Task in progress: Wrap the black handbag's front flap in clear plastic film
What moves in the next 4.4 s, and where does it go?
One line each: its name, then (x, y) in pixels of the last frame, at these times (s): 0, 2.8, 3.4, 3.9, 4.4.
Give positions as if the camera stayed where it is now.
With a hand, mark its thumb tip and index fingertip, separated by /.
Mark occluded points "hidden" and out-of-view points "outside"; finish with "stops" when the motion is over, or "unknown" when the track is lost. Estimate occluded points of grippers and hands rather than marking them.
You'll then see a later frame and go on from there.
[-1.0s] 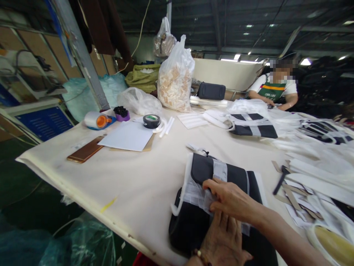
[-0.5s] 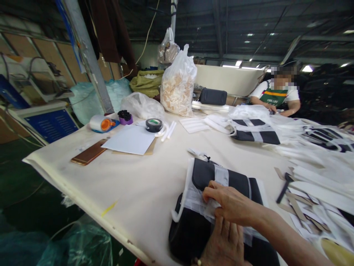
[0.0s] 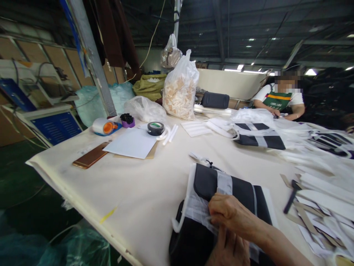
right hand: (212, 217)/(219, 224) outside (222, 222)/(219, 233) (207, 206)/(210, 217) (201, 201)/(211, 215)

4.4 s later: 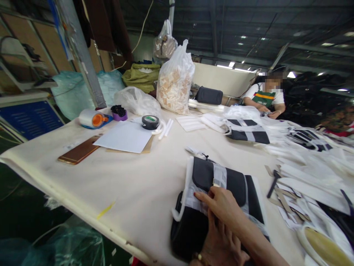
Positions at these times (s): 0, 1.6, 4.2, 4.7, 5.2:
right hand: (200, 192)/(210, 203) (215, 201)/(218, 198) (232, 223)/(227, 232) (205, 203)/(209, 215) (208, 204)/(216, 206)

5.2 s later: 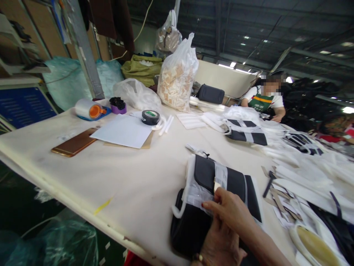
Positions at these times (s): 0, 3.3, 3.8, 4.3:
black handbag: (215, 207) hidden hidden (199, 214)

